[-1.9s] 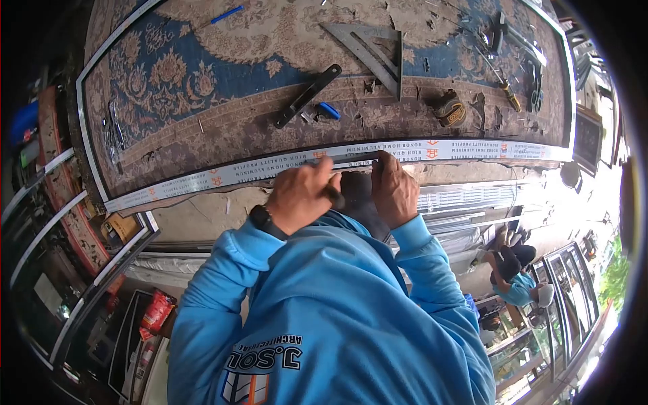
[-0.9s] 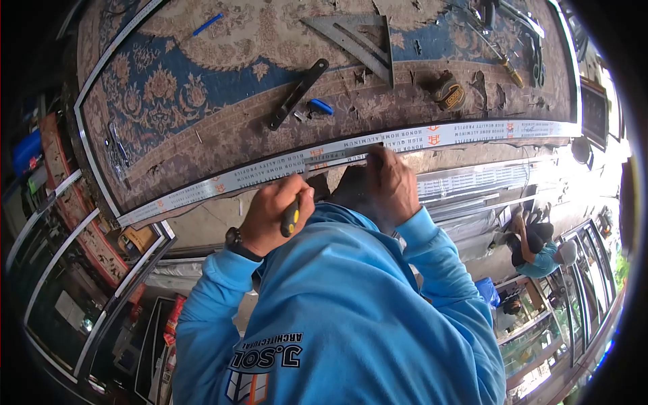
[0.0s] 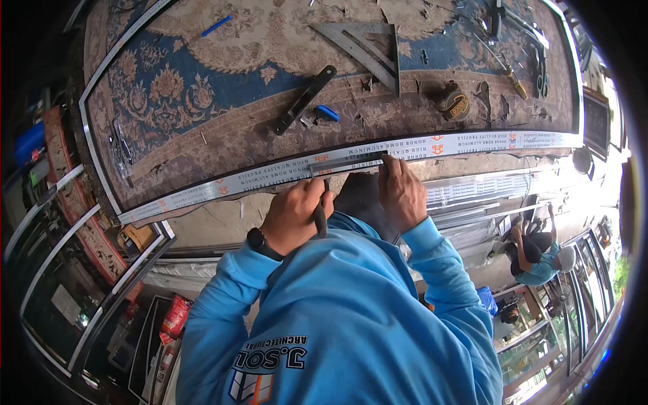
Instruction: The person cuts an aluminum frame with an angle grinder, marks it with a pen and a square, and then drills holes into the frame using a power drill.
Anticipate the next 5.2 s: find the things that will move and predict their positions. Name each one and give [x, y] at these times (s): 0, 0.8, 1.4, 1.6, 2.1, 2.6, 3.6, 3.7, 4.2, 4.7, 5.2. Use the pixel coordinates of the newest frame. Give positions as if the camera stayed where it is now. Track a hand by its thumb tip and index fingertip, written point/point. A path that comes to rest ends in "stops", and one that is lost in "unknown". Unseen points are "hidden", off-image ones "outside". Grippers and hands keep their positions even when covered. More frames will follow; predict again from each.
metal file with yellow-black handle: [321, 208] [317, 202] [296, 202] [293, 204] [298, 204] [270, 217] [142, 183] [136, 182] [212, 85] [211, 48] hidden
small dark pointed blade: hidden hidden hidden hidden hidden [378, 184] hidden hidden [319, 72] [312, 48] [312, 48]
left hand: [328, 196]/[318, 194] [328, 188]/[320, 188] [309, 191]/[302, 192] [307, 190]/[301, 191] [312, 190]/[307, 193] [287, 202]/[280, 205] [157, 149]/[155, 148] [146, 168]/[143, 163] [203, 92]/[211, 77] [216, 60]/[211, 53] [268, 186]/[278, 176]

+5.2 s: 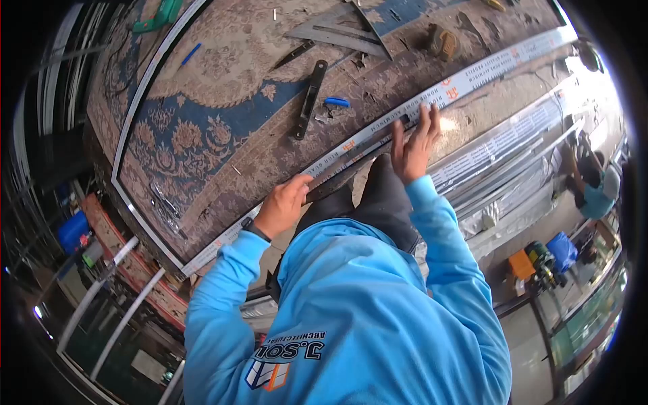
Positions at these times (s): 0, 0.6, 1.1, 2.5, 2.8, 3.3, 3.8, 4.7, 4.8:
rectangular aluminum frame: [364, 140] [365, 131] [362, 132] [366, 123] [366, 125] [388, 124] [380, 132] stops
metal file with yellow-black handle: hidden hidden hidden [362, 163] [365, 155] [370, 139] [409, 80] hidden hidden
left hand: [305, 188]/[311, 175] [305, 190]/[323, 174] [305, 190]/[325, 173] [357, 147]/[353, 142] [340, 156]/[341, 151] [360, 158]/[364, 141] [324, 132]/[304, 124] [314, 139]/[296, 133] [312, 141]/[294, 134]
right hand: [393, 125]/[420, 105] [407, 113]/[441, 113] [413, 115]/[441, 112] [410, 121]/[439, 116] [411, 119]/[440, 114] [454, 110]/[451, 108] [428, 89]/[417, 80] [427, 112]/[410, 116] [436, 107]/[418, 112]

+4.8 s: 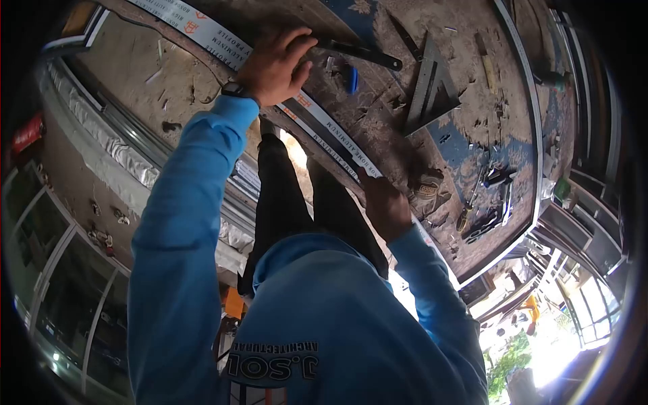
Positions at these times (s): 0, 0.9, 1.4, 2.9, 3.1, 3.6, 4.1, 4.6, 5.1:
metal file with yellow-black handle: hidden hidden hidden [319, 149] [321, 152] [298, 171] [312, 157] [306, 158] [328, 83]
left hand: [305, 60]/[313, 38] [305, 64]/[315, 42] [306, 60]/[315, 42] [348, 167]/[333, 160] [348, 172]/[333, 168] [348, 183]/[335, 182] [357, 180]/[347, 183] [354, 179]/[345, 182] [391, 133]/[378, 131]
right hand: [369, 188]/[358, 171] [375, 187]/[362, 168] [364, 179]/[356, 162] [379, 162]/[384, 163] [377, 163]/[381, 165] [376, 165]/[380, 164] [381, 169]/[385, 163] stops

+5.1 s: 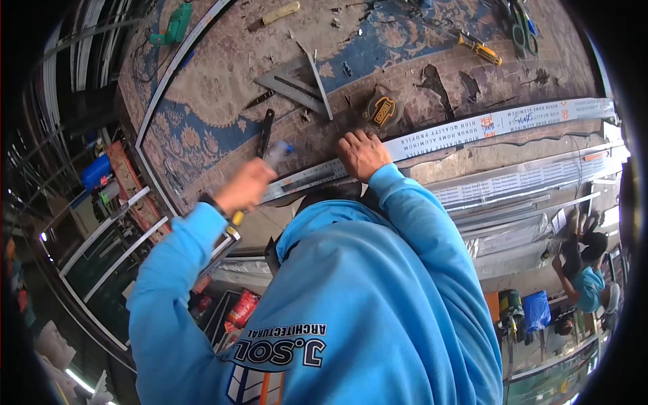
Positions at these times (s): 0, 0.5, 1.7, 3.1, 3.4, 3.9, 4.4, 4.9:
rectangular aluminum frame: [316, 176] [316, 176] [243, 208] [202, 347] outside [337, 391] [378, 366] [399, 303]
metal file with yellow-black handle: [253, 187] [276, 62] [254, 54] stops
left hand: [272, 173]/[274, 176] [258, 84]/[256, 70] [199, 271]/[203, 250] [141, 365]/[124, 361] outside unknown
right hand: [342, 153]/[346, 149] [325, 166]/[344, 142] [257, 229]/[233, 197] [310, 330]/[315, 341] [335, 345]/[343, 353] outside outside [505, 373]/[518, 354]

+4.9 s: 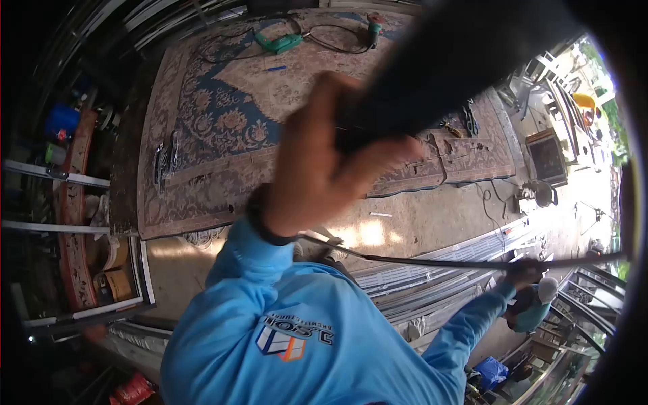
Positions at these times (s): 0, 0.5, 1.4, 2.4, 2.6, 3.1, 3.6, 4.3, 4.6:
rectangular aluminum frame: [446, 263] [397, 189] [363, 256] [346, 225] [353, 210] [346, 221] stops
black and yellow tape measure: [411, 143] [411, 143] [411, 143] [411, 143] [411, 143] [411, 143] [411, 143] [415, 156] [394, 178]
left hand: [416, 150]/[368, 105] [114, 57]/[102, 29] [332, 64]/[329, 52] [289, 148]/[284, 138] [305, 190]/[305, 165] [309, 161]/[309, 159] [344, 152]/[344, 148] [331, 102]/[331, 94] [321, 108]/[318, 101]
right hand: [541, 265]/[536, 255] [467, 168]/[459, 155] [424, 193]/[401, 194] [380, 174]/[375, 180] [361, 164]/[375, 166] [211, 134]/[209, 117] [401, 129]/[408, 113] [419, 149]/[410, 149] [396, 178]/[390, 169]

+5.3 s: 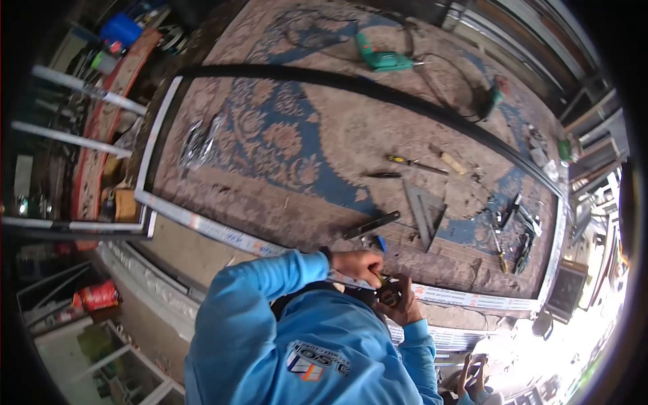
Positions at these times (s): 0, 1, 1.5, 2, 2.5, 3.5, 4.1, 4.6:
rectangular aluminum frame: [339, 275] [339, 275] [339, 275] [297, 225] [274, 219] [342, 265] stops
black and yellow tape measure: [390, 296] [410, 304] [376, 280] [356, 288] [284, 274] [312, 270] [377, 295] [397, 300]
blue pen: hidden [374, 78] [301, 224] [151, 215] [133, 183] [146, 198] [239, 232] [332, 260]
left hand: [376, 286]/[375, 276] [373, 84]/[371, 79] [308, 226]/[306, 229] [156, 215]/[156, 217] [142, 190]/[136, 191] [148, 198]/[148, 200] [247, 226]/[257, 236] [345, 269]/[345, 264]
right hand: [375, 305]/[396, 276] [401, 302]/[412, 295] [369, 288]/[372, 268] [356, 293]/[352, 278] [284, 282]/[286, 263] [310, 272]/[313, 259] [375, 300]/[370, 280] [394, 302]/[387, 287]

